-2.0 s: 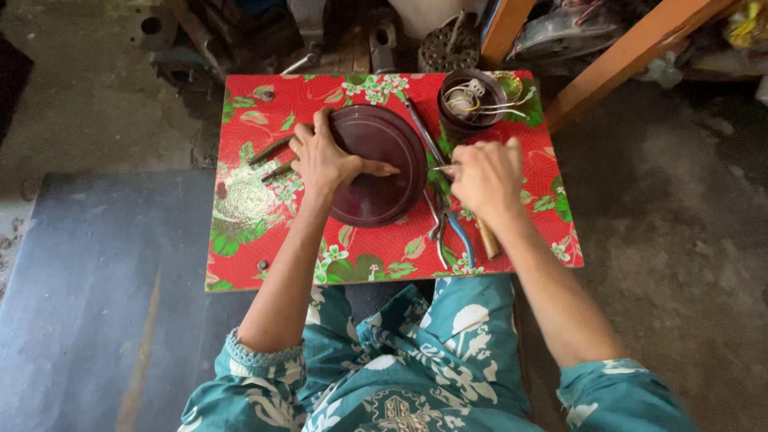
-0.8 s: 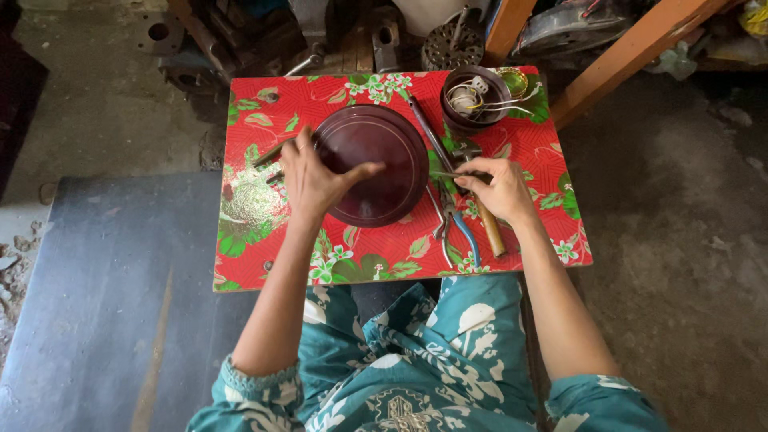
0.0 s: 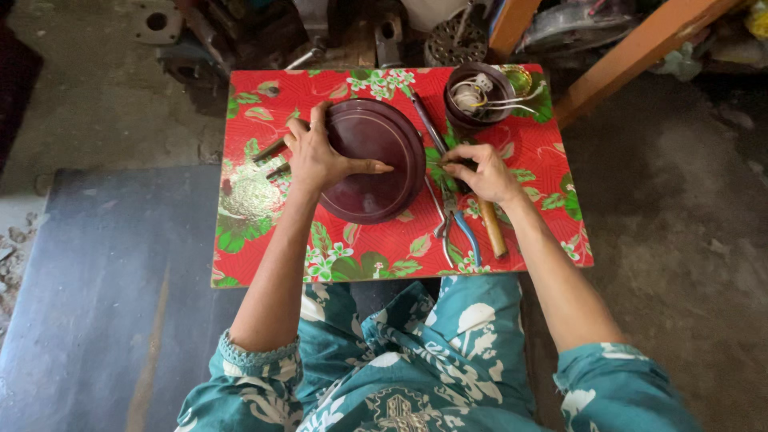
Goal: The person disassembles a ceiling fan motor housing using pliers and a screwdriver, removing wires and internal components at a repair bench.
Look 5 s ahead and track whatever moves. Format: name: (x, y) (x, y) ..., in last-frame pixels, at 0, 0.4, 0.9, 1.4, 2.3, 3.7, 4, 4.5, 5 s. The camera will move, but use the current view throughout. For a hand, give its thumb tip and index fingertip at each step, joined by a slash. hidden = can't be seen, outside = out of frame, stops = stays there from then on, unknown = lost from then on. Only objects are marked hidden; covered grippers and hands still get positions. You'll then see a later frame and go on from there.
olive-handled screwdriver: (456, 166) (450, 158) (437, 145) (489, 130) (464, 154) (466, 165) (429, 146) (459, 153) (449, 161)
thin bent metal rod: (437, 206) (437, 206) (437, 206) (437, 206) (437, 206) (421, 221) (435, 215) stops
left hand: (383, 171)/(322, 101) (391, 168)/(322, 106) (385, 157)/(307, 114) (384, 158)/(314, 150) (359, 199)/(335, 193) (424, 233)/(418, 204) (415, 190)/(416, 145) (444, 181)/(434, 121) (434, 173)/(403, 105)
right hand: (443, 169)/(439, 159) (452, 159)/(456, 157) (447, 148)/(455, 151) (486, 133)/(489, 124) (459, 162)/(457, 165) (457, 167)/(463, 169) (419, 152)/(424, 151) (469, 161)/(470, 150) (454, 163)/(450, 151)

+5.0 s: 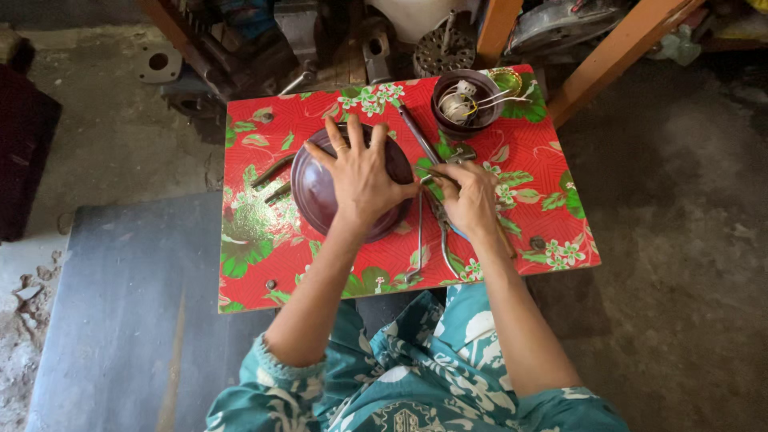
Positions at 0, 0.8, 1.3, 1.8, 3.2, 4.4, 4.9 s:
maroon fan motor housing: (352, 181) (346, 187) (337, 183) (331, 185) (326, 184) (333, 185) (339, 185)
olive-handled screwdriver: (434, 176) (406, 168) (405, 163) (422, 163) (420, 153) (428, 116) (434, 148)
wooden-handled hammer: (463, 154) (463, 154) (463, 154) (470, 183) (474, 214) (461, 219) (431, 212)
left hand: (419, 190)/(381, 127) (384, 196)/(387, 152) (397, 169)/(391, 164) (398, 170)/(386, 165) (395, 167)/(386, 162) (389, 140)/(381, 141) (392, 151)/(383, 153)
right hand: (439, 178)/(435, 167) (413, 171)/(406, 163) (412, 167)/(407, 152) (468, 201)/(478, 189) (482, 184)/(471, 195) (454, 190)/(448, 202) (423, 184)/(438, 165)

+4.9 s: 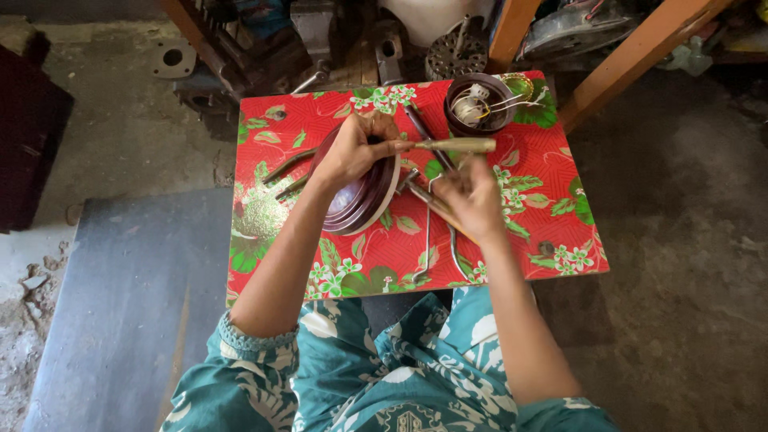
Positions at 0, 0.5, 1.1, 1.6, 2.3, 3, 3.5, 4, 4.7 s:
olive-handled screwdriver: (446, 144) (447, 149) (442, 154) (441, 153) (435, 155) stops
wooden-handled hammer: (442, 210) (442, 210) (442, 210) (442, 210) (442, 210) (437, 205) (492, 214) stops
left hand: (406, 146)/(396, 148) (350, 99)/(366, 88) (371, 141)/(391, 118) (391, 139)/(407, 126) (417, 158)/(415, 156) (413, 156)/(412, 154) (410, 153)/(409, 151) stops
right hand: (435, 179)/(450, 161) (474, 133)/(477, 137) (461, 141)/(464, 144) (459, 150)/(464, 147) (453, 160)/(456, 151) (434, 206)/(444, 196) (500, 195)/(482, 204) stops

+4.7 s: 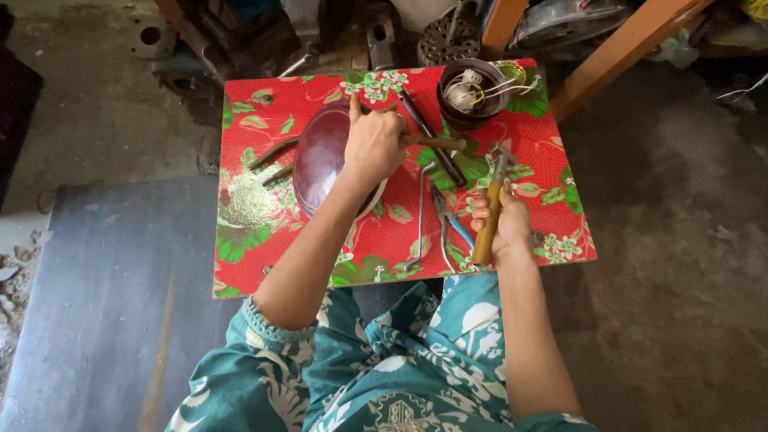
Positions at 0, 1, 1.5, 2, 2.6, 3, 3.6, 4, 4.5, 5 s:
maroon fan motor housing: (340, 162) (336, 163) (334, 162) (329, 160) (328, 163) (327, 163) (325, 162) (325, 167) (334, 164) (352, 177)
olive-handled screwdriver: (430, 142) (429, 140) (428, 139) (423, 135) (423, 141) (424, 141) (424, 140) (409, 145) (420, 172) (443, 187)
wooden-handled hammer: (492, 204) (482, 202) (495, 193) (477, 204) (496, 199) (486, 191) (482, 174) (457, 184) stops
left hand: (407, 141)/(402, 142) (408, 137)/(396, 139) (401, 139)/(396, 142) (399, 138)/(398, 139) (400, 139)/(395, 141) (398, 140)/(393, 141) (398, 143)/(397, 141) (407, 152)/(404, 136) (316, 97)/(315, 104) (324, 111)/(316, 118)
right hand: (501, 185)/(479, 192) (488, 181)/(477, 192) (505, 174)/(487, 184) (484, 182)/(471, 194) (513, 172)/(491, 183) (499, 167)/(479, 181) (475, 179)/(490, 183) (422, 166)/(425, 142) (417, 183)/(428, 167) (371, 192)/(407, 154)

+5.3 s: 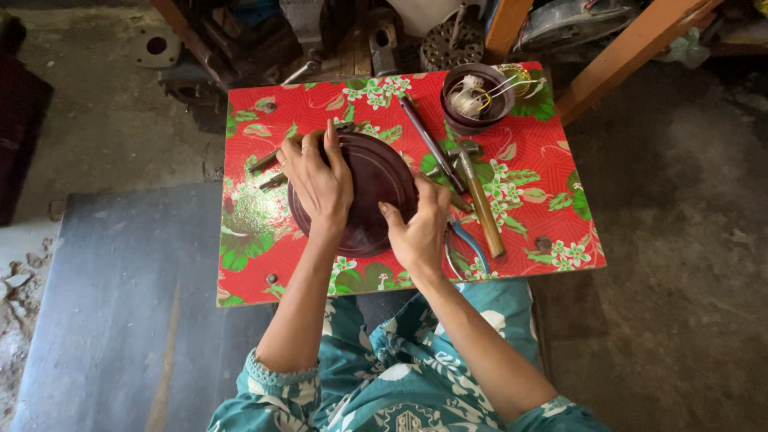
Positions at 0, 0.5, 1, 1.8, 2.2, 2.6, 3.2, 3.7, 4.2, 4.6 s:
maroon fan motor housing: (354, 194) (356, 196) (354, 199) (376, 187) (376, 177) (378, 170) (377, 169) (379, 169) (377, 171) (372, 178)
left hand: (331, 129)/(323, 134) (333, 135)/(323, 137) (333, 134)/(322, 141) (312, 141)/(323, 132) (324, 154)/(335, 132) (323, 138)/(335, 121) (322, 137)/(335, 122) (326, 138)/(335, 122) (325, 141)/(335, 124) (328, 153)/(348, 141)
right hand: (383, 205)/(414, 176) (394, 149)/(404, 154) (475, 98)/(474, 95) (423, 149)/(426, 148) (352, 164)/(392, 109) (334, 167)/(362, 105) (331, 139)/(363, 103) (335, 129)/(370, 105) (333, 148)/(358, 105) (365, 178)/(381, 129)

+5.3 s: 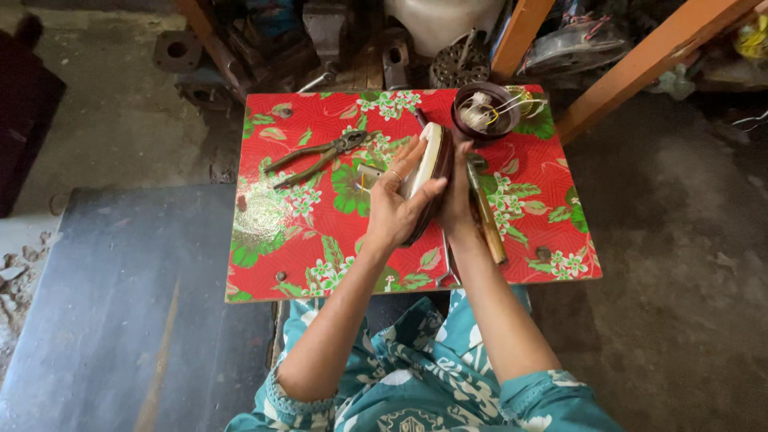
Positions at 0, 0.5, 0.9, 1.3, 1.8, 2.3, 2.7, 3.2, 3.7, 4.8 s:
maroon fan motor housing: (424, 182) (415, 184) (407, 182) (406, 175) (406, 174) (401, 198) (393, 173) (390, 172) (391, 175) (397, 176)
left hand: (441, 183)/(425, 142) (388, 158)/(375, 177) (386, 151)/(373, 169) (370, 184)/(363, 174) (414, 206)/(368, 174) (391, 199)/(362, 192) (354, 153)/(357, 151) (356, 156)/(355, 153) (352, 155)/(340, 146) (338, 153)/(345, 144)
right hand: (471, 144)/(431, 128) (421, 138)/(421, 111) (423, 140)/(424, 115) (423, 130)/(436, 118) (453, 141)/(432, 130) (421, 156)/(436, 152) (417, 135)/(448, 138) (415, 142)/(445, 138) (419, 152)/(447, 143) (426, 142)/(416, 146)

